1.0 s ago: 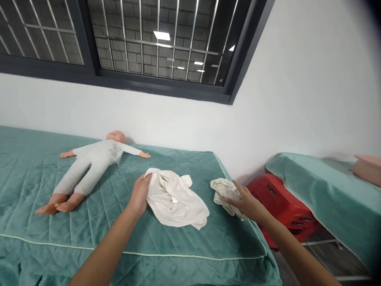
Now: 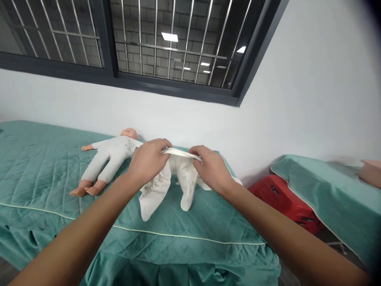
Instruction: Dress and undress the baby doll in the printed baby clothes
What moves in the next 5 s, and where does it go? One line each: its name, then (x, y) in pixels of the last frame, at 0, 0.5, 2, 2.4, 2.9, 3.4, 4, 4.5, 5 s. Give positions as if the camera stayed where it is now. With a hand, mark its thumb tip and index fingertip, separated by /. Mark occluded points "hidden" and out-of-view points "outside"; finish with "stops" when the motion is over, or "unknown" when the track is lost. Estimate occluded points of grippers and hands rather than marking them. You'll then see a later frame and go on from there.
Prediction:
white printed baby shirt: (174, 176) (172, 203) (177, 196) (177, 187) (179, 176) (177, 178) (177, 178) stops
left hand: (167, 152)/(171, 150) (177, 164)/(185, 156) (169, 178)/(168, 174) (171, 170)/(169, 161) (173, 161)/(169, 154) (172, 162)/(166, 158) (171, 163)/(168, 159) (171, 171)/(171, 166) (169, 178)/(169, 172)
right hand: (196, 158)/(188, 154) (189, 168)/(182, 165) (180, 181)/(187, 176) (184, 171)/(189, 162) (184, 163)/(189, 156) (183, 164)/(189, 158) (183, 164)/(188, 160) (183, 169)/(189, 164) (183, 176)/(189, 170)

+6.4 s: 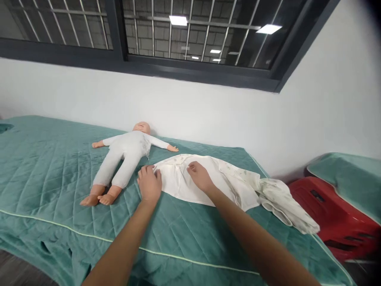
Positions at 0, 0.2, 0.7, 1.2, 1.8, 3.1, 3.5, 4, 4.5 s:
white printed baby shirt: (199, 181) (201, 182) (207, 186) (207, 186) (204, 188) (202, 188) (204, 188) (204, 187) (200, 184)
left hand: (160, 170)/(157, 167) (159, 171)/(154, 169) (161, 171)/(156, 169) (193, 182)/(194, 182) (170, 172)/(166, 163) (159, 162)/(158, 155) (201, 195)/(202, 184) (192, 190)/(195, 187) (167, 179)/(160, 171)
right hand: (189, 167)/(189, 167) (181, 158)/(185, 157) (180, 160)/(184, 156) (196, 157)/(195, 154) (202, 165)/(199, 159) (196, 160)/(195, 156) (196, 163)/(197, 162) (197, 159)/(195, 156) (191, 154)/(188, 153)

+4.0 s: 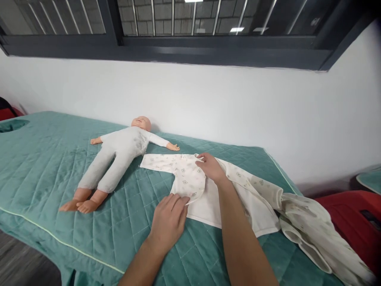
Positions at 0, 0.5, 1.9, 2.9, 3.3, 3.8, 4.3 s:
white printed baby shirt: (208, 193) (202, 190) stops
left hand: (185, 204)/(190, 200) (155, 188)/(147, 177) (179, 195)/(182, 190) (178, 194)/(182, 191) (178, 195)/(182, 191) (178, 198)/(184, 188) unknown
right hand: (198, 162)/(198, 158) (190, 156)/(188, 154) (265, 195)/(272, 193) (258, 177)/(254, 169) (229, 188)/(227, 175) (226, 185)/(220, 177) (151, 134)/(160, 128)

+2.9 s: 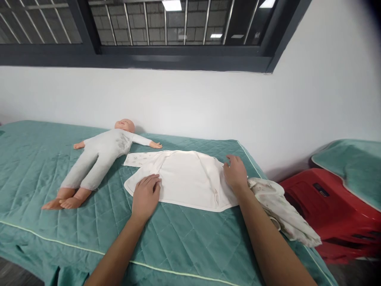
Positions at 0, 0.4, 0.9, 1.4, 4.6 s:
right hand: (226, 162)/(224, 156) (204, 174)/(203, 164) (197, 170)/(193, 164) (132, 133)/(141, 128) unknown

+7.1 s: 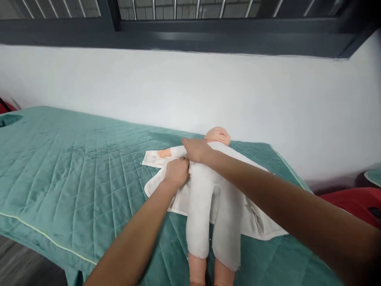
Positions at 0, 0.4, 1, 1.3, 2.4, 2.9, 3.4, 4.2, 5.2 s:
white printed baby shirt: (206, 198) (182, 191) (189, 190) (189, 187) (189, 189) (193, 192) (183, 179) (204, 172) (192, 168)
baby doll: (215, 181) (222, 183) (234, 186) (235, 189) (234, 183) (230, 182) (217, 180) (212, 180) (214, 182)
right hand: (189, 153)/(184, 145) (185, 153)/(185, 149) (190, 158)/(190, 153) (191, 159)/(191, 155) (257, 164)/(260, 162) (258, 169)/(258, 166) (241, 170)/(240, 164) (234, 172)/(232, 164) (235, 175)/(229, 164)

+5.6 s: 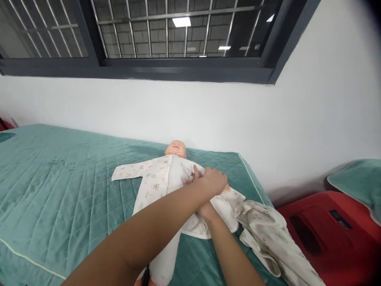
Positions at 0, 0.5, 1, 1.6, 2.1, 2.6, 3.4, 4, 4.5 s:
white printed baby shirt: (158, 179) (199, 212) (201, 208) (209, 197) (203, 205) (189, 188) (177, 185) (170, 184) (170, 184)
baby doll: (170, 181) (168, 181) (167, 181) (166, 182) (166, 185) (166, 188) (165, 193) stops
left hand: (219, 184)/(221, 182) (212, 176)/(217, 173) (209, 176)/(212, 175) (210, 184)/(208, 183) unknown
right hand: (183, 181)/(191, 166) (199, 194)/(192, 181) (216, 187)/(223, 192) (241, 173)/(244, 179) (213, 179)/(208, 172) (193, 199)/(190, 171) (182, 209)/(171, 191) (196, 181)/(197, 195) (194, 186)/(196, 199)

